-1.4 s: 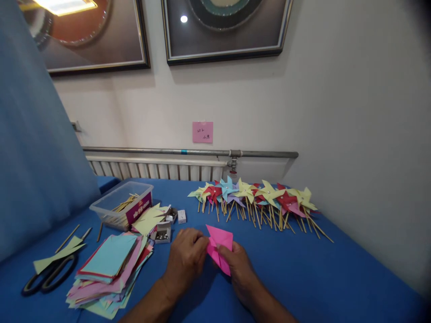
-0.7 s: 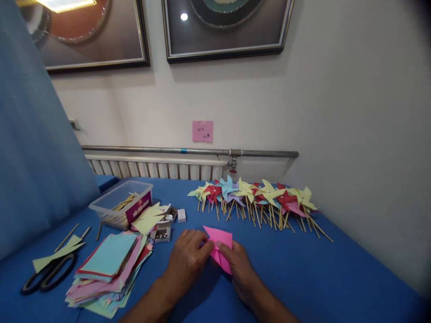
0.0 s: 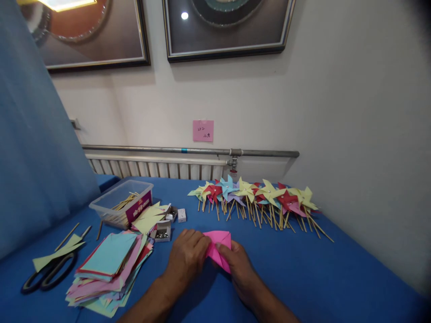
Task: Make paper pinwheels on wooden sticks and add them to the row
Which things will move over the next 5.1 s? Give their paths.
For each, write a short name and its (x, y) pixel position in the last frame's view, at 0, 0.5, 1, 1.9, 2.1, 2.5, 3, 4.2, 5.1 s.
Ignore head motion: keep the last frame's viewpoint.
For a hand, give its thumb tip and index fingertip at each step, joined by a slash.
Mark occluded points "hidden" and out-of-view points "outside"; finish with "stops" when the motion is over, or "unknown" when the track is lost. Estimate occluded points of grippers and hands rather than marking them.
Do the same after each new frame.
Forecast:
pink paper pinwheel: (219, 247) (219, 248) (219, 247) (211, 249) (212, 249) (210, 250) (210, 252) (205, 239) (214, 241)
left hand: (207, 242)/(210, 245) (209, 244)/(212, 250) (209, 244)/(212, 247) (212, 249)/(210, 246) (210, 247)/(207, 243) (210, 250)/(205, 242) (209, 249)/(206, 242) (203, 240)/(201, 230) (211, 239)/(206, 235)
right hand: (213, 241)/(215, 252) (213, 242)/(212, 248) (213, 240)/(210, 245) (210, 248)/(207, 251) (211, 248)/(208, 251) (210, 250)/(207, 253) (210, 251)/(207, 252) (210, 246)/(203, 234) (211, 241)/(209, 239)

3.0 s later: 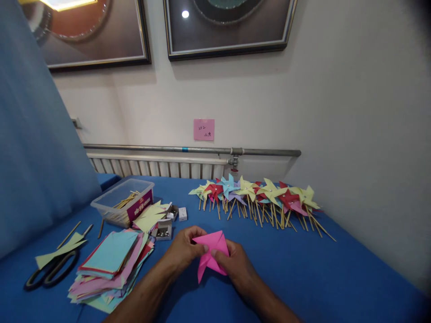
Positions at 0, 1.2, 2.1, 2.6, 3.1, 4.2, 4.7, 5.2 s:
pink paper pinwheel: (211, 250) (206, 238) (216, 240) (219, 244) (221, 244) (221, 243) (214, 243) (213, 245)
left hand: (211, 248)/(207, 240) (204, 239)/(202, 229) (212, 238)/(207, 234) (206, 239)/(209, 244) (210, 243)/(214, 247) (210, 245)/(216, 247) (212, 241)/(208, 246) (210, 244)/(209, 239)
right hand: (211, 250)/(208, 250) (212, 244)/(204, 232) (212, 240)/(210, 238) (213, 242)/(210, 241) (214, 245)/(214, 247) (215, 240)/(213, 244) (212, 243)/(209, 242) (214, 246)/(207, 242)

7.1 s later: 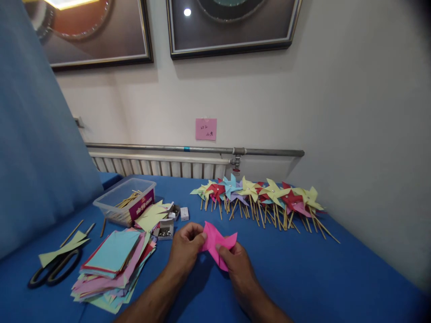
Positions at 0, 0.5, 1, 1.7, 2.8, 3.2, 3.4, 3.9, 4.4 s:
left hand: (208, 234)/(204, 236) (208, 240)/(213, 246) (211, 243)/(216, 248) (213, 242)/(217, 246) (218, 248)/(214, 246) (218, 250)/(215, 246) (207, 235)/(205, 238) (167, 221)/(169, 226) (197, 243)/(197, 247)
right hand: (214, 243)/(214, 244) (214, 243)/(213, 243) (216, 244)/(216, 247) (217, 239)/(212, 239) (214, 245)/(213, 246) (211, 247)/(212, 248) (214, 244)/(214, 246) (222, 237)/(221, 239) (220, 238)/(218, 239)

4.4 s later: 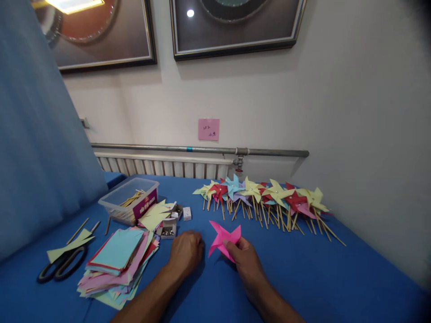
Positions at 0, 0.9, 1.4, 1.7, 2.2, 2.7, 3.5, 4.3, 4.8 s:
small metal thumbtack: hidden hidden hidden hidden (206, 236) (218, 245) stops
left hand: (200, 243)/(200, 246) (198, 242)/(201, 248) (200, 242)/(201, 249) (197, 242)/(200, 246) (204, 236)/(206, 238) (217, 245)/(218, 246) stops

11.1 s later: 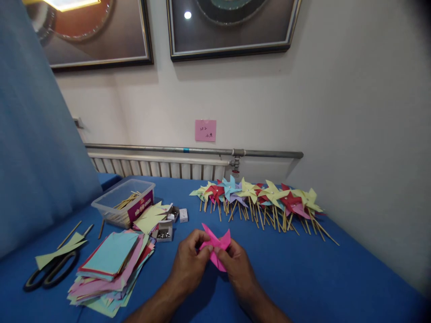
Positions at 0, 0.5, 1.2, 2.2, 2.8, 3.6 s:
left hand: (209, 245)/(211, 245) (213, 244)/(209, 230) (217, 246)/(212, 248) (214, 245)/(207, 250) stops

